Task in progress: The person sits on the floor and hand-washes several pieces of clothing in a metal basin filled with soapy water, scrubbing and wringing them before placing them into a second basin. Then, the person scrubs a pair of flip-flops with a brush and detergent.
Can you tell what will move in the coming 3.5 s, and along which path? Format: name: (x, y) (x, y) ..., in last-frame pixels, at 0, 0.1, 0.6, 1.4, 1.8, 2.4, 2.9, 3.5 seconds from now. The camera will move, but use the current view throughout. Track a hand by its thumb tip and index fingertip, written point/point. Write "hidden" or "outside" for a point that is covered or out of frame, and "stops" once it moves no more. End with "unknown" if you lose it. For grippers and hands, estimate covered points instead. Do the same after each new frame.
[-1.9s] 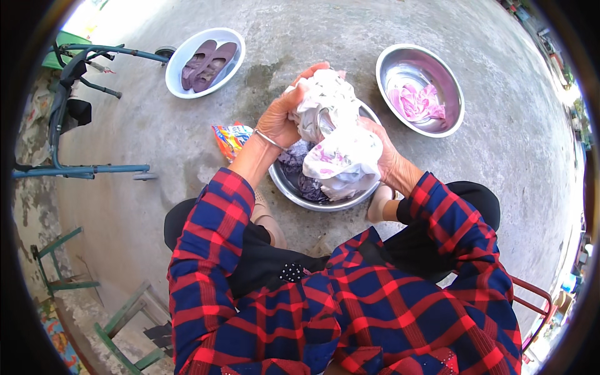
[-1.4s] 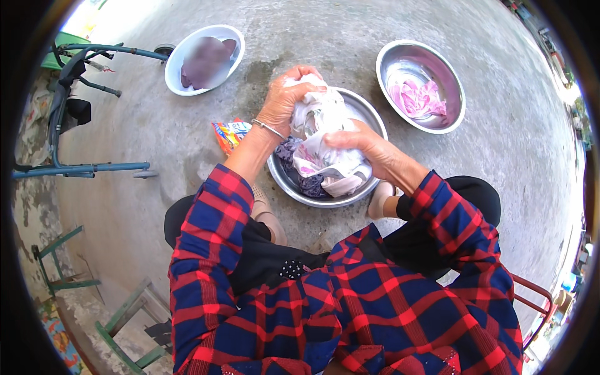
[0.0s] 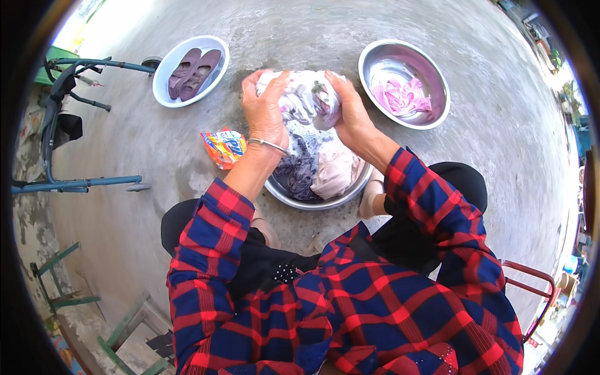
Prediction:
white floral-print garment: (302, 97) (297, 98) (286, 112) (311, 150) (311, 161) (293, 144) (403, 93) (409, 107)
left hand: (282, 76)/(272, 74) (267, 82)/(279, 80) (275, 87)/(300, 82) (341, 144)/(333, 147) (343, 159)/(336, 153) (320, 121)/(327, 132) (295, 142)/(294, 145) (287, 141)/(286, 141)
right hand: (327, 75)/(318, 74) (314, 74)/(320, 69) (270, 139)/(272, 120) (291, 199)/(288, 187) (297, 202)/(291, 191) (302, 178)/(284, 167) (409, 93)/(421, 77) (336, 189)/(326, 156)

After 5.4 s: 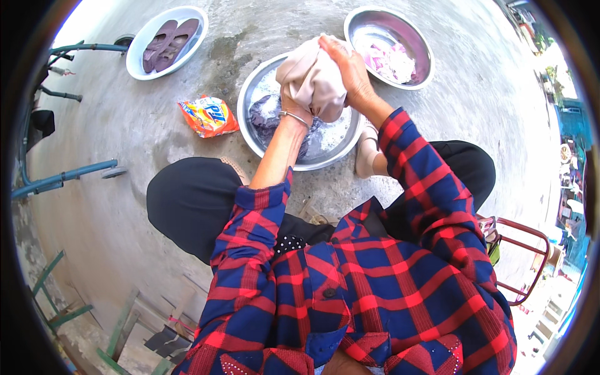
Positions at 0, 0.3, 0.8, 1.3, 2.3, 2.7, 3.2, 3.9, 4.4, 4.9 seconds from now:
pale beige-pink garment: (313, 79) (331, 83) (309, 106) (301, 115) (350, 117) (373, 76) (358, 88) (371, 82) (335, 92) (318, 110)
left hand: (298, 64)/(305, 58) (277, 68)/(293, 64) (291, 117)/(276, 102) (302, 151)/(295, 137) (293, 125)/(270, 99) (322, 125)/(300, 66) (278, 79)/(297, 71) (295, 90)/(295, 88) (249, 76)/(283, 67) (292, 89)/(306, 87)
right hand: (326, 42)/(320, 45) (360, 54)/(352, 57) (322, 141)/(338, 126) (330, 162)/(324, 149) (345, 69)/(342, 61) (349, 21)/(356, 1) (394, 48)/(395, 34) (366, 62)/(363, 50) (328, 103)/(326, 76) (302, 80)/(314, 76)

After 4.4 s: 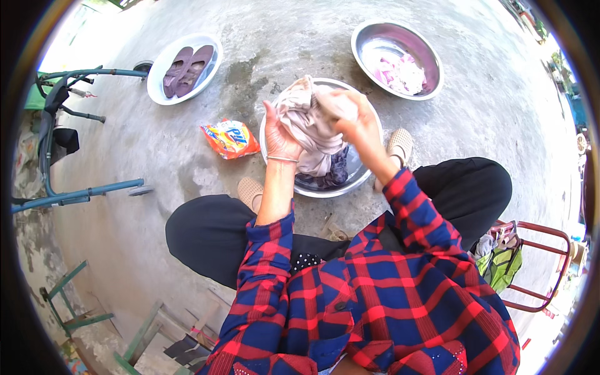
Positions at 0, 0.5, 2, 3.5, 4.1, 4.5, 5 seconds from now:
pale beige-pink garment: (311, 120) (314, 136) (312, 145) (328, 138) (309, 143) (322, 131) (321, 155)
left hand: (264, 101)/(295, 90) (306, 110)/(319, 108) (302, 117)/(316, 114) (317, 117)/(322, 110) (299, 116)/(320, 110) (300, 103)/(304, 101) (309, 130)/(299, 130)
right hand: (339, 122)/(335, 97) (314, 101)/(325, 97) (307, 124)/(316, 119) (318, 101)/(328, 96) (307, 121)/(319, 117) (335, 90)/(335, 103) (321, 123)/(331, 124)

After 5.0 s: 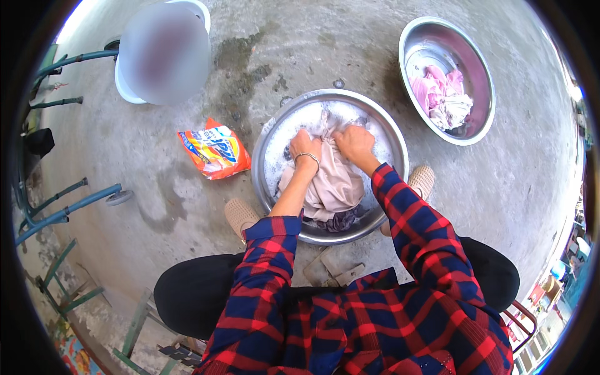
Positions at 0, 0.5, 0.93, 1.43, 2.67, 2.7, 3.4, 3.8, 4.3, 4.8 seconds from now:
pale beige-pink garment: (328, 176) (318, 175) (327, 197) (313, 209) (359, 203) (358, 210) (421, 183) (327, 190) (366, 197) (336, 195)
left hand: (319, 141)/(306, 138) (283, 132)/(316, 131) (295, 155)/(336, 153) (304, 168)/(340, 174) (315, 177)/(361, 169) (303, 179)/(361, 171) (359, 204)/(357, 173) (287, 189)/(296, 156) (334, 200)/(332, 173) (245, 181)/(283, 146)
right hand: (335, 136)/(347, 137) (320, 180)/(317, 159) (332, 234)/(345, 213) (328, 231)/(337, 205) (390, 167)/(364, 163) (400, 171)/(359, 174) (507, 253)/(507, 231) (374, 221)/(383, 171) (414, 205)/(411, 187) (388, 211)/(396, 164)

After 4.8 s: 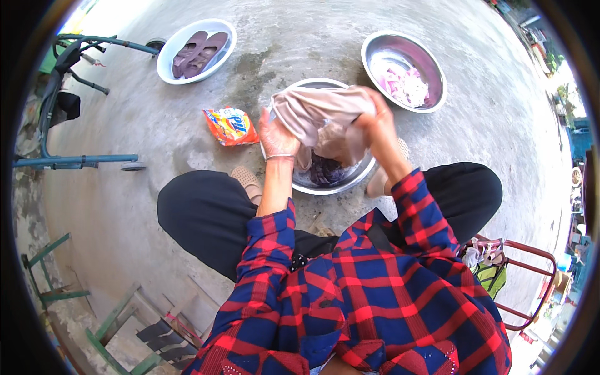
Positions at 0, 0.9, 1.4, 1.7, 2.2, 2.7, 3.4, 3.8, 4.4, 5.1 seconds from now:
pale beige-pink garment: (322, 116) (325, 137) (338, 126) (338, 122) (358, 98) (332, 125) (323, 121) (335, 124) (335, 134) (329, 138)
left hand: (262, 108)/(287, 94) (314, 111)/(329, 106) (337, 97)/(343, 97) (370, 94)/(361, 77) (331, 117)/(332, 107) (301, 117)/(286, 98) (297, 101)/(305, 98) (308, 112)/(316, 108) (320, 108)/(330, 105) (331, 140)/(324, 125)
right hand: (359, 121)/(357, 89) (325, 101)/(333, 102) (352, 106)/(351, 113) (364, 108)/(357, 56) (390, 60)/(378, 48) (345, 116)/(336, 94) (325, 111)/(324, 113) (306, 120)/(317, 118) (334, 101)/(344, 103) (338, 146)/(334, 127)

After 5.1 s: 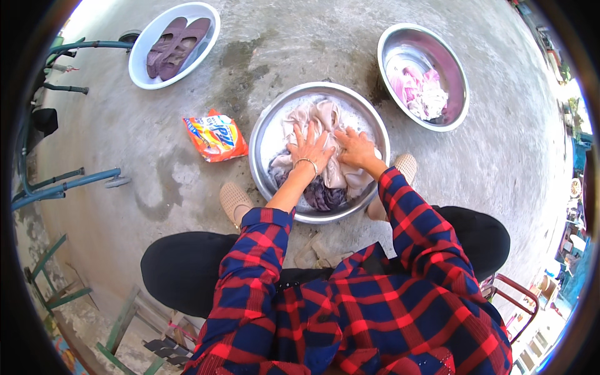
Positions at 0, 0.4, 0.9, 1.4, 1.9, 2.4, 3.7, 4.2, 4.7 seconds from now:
pale beige-pink garment: (330, 148) (337, 158) (358, 128) (371, 127) (344, 135) (369, 168) (336, 163) (342, 158) (358, 181)
left hand: (332, 153)/(325, 132) (332, 152)/(322, 135) (325, 165)/(312, 99) (311, 106)/(306, 84) (329, 101)/(333, 93) (362, 163)/(362, 109) (303, 114)/(328, 104) (350, 124)/(328, 90) (354, 142)/(351, 73)
right hand: (340, 158)/(336, 135) (343, 149)/(340, 138) (365, 99)/(354, 80) (421, 140)/(413, 128) (409, 118)/(351, 143) (378, 152)/(351, 137) (363, 197)/(340, 174) (351, 182)/(355, 143) (365, 181)/(348, 178)

